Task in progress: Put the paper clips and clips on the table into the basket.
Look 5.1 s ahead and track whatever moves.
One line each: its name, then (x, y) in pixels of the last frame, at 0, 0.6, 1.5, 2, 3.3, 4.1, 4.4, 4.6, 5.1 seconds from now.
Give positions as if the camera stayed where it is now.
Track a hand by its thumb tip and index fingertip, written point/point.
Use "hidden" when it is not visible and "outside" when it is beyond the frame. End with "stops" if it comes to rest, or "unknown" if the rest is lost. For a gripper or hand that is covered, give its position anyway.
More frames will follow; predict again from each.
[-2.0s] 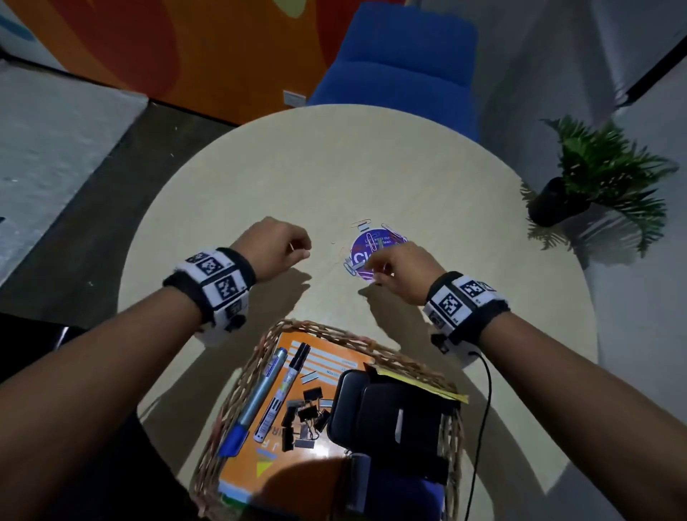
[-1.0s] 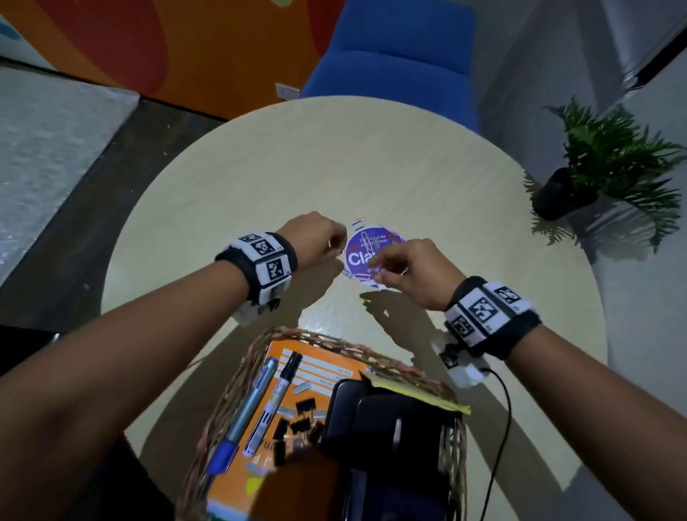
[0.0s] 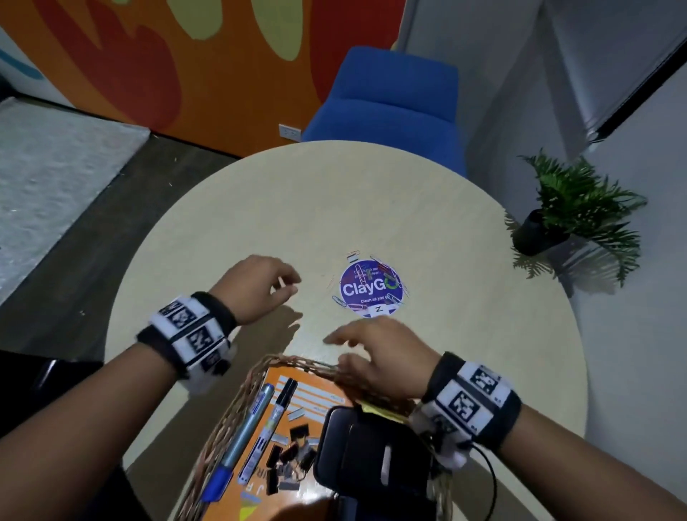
white paper clip: hidden hidden hidden hidden hidden (301, 319) (292, 418) hidden hidden
left hand: (295, 287)/(298, 284) (353, 259)/(353, 260) (301, 350)/(304, 351) (250, 424)/(252, 410) (328, 264)/(325, 258) (308, 311)/(303, 308) (302, 396)/(297, 409) (296, 350)/(301, 363) (329, 286)/(330, 280)
right hand: (339, 357)/(322, 342) (368, 272)/(364, 275) (351, 345)/(342, 345) (322, 386)/(310, 375) (312, 409)/(305, 391) (397, 304)/(403, 307) (388, 304)/(392, 306) (347, 340)/(335, 339) (382, 315)/(376, 310)

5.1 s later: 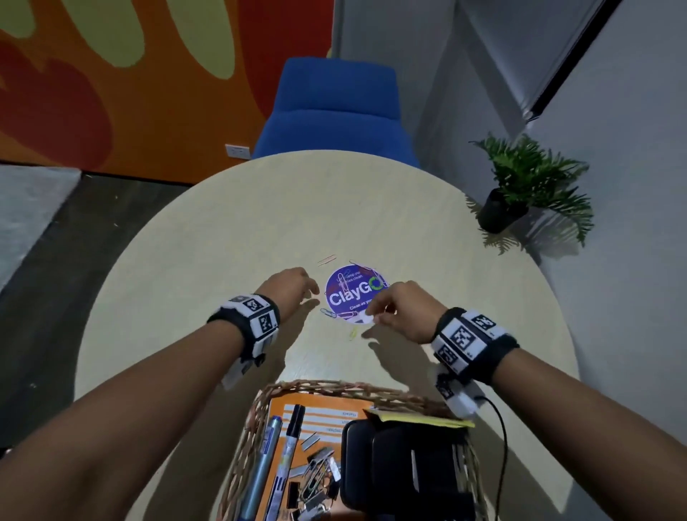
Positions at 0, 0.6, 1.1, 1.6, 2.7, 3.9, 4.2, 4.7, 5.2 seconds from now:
yellow paper clip: (353, 333) (353, 333) (353, 333) (353, 333) (353, 333) hidden hidden (373, 341) (349, 384)
left hand: (316, 300)/(315, 293) (286, 304)/(290, 305) (289, 326)/(288, 333) (320, 434)/(331, 436) (319, 308)/(316, 311) (308, 303)/(304, 299) (332, 291)/(326, 285) (324, 299)/(322, 297) (328, 450)/(334, 459)
right hand: (377, 318)/(369, 314) (394, 302)/(399, 304) (366, 361)/(355, 364) (389, 339)/(379, 335) (373, 315)/(374, 319) (360, 338)/(358, 340) (371, 335)/(367, 336) (378, 333)/(384, 340) (358, 382)/(347, 385)

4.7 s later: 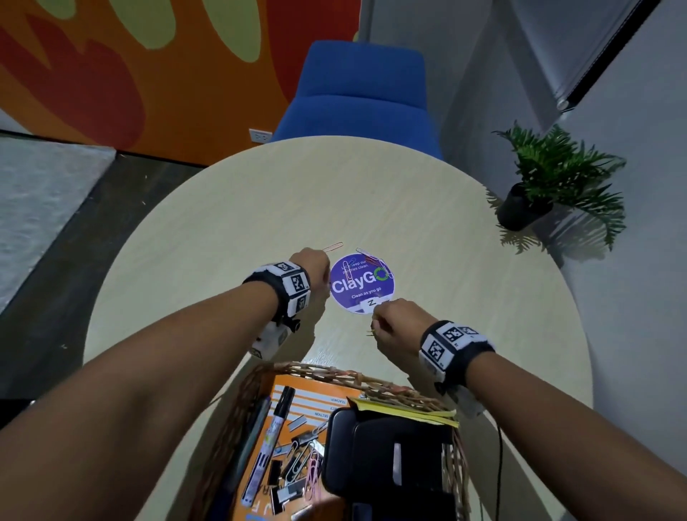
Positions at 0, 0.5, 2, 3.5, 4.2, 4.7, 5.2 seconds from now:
yellow paper clip: (371, 331) (338, 369) hidden hidden hidden hidden hidden
pale pink paper clip: (347, 271) (347, 271) (347, 271) (347, 271) (328, 310) (308, 353) hidden
left hand: (325, 285)/(324, 283) (310, 433)/(315, 443) (318, 269)/(318, 265) (327, 272)/(338, 266) (347, 268)/(348, 267) (305, 359)/(313, 356) (277, 369)/(283, 368)
right hand: (376, 323)/(383, 331) (345, 369)/(335, 371) (387, 277)/(399, 282) (378, 252)/(379, 251) (378, 251)/(377, 254) (357, 338)/(346, 343) (315, 418)/(297, 420)

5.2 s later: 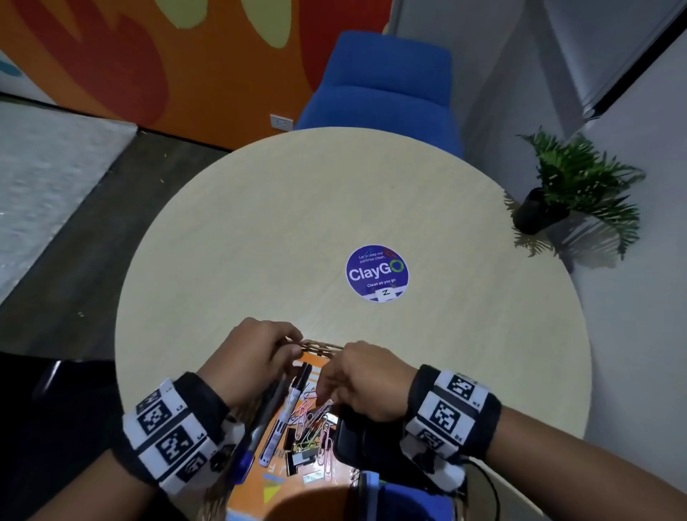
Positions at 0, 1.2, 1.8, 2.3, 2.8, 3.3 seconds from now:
red paper clip: (388, 254) (393, 244) (394, 238) (394, 238) (397, 247) hidden
left hand: (300, 344)/(305, 344) (358, 261)/(352, 261) (341, 322)/(341, 321) (313, 305)/(318, 308) (394, 245)/(395, 237) (377, 258)/(370, 251)
right hand: (333, 391)/(317, 391) (392, 255)/(397, 256) (394, 255)/(397, 258) (352, 346)/(352, 350) (399, 373)/(398, 367) (460, 444)/(455, 430)

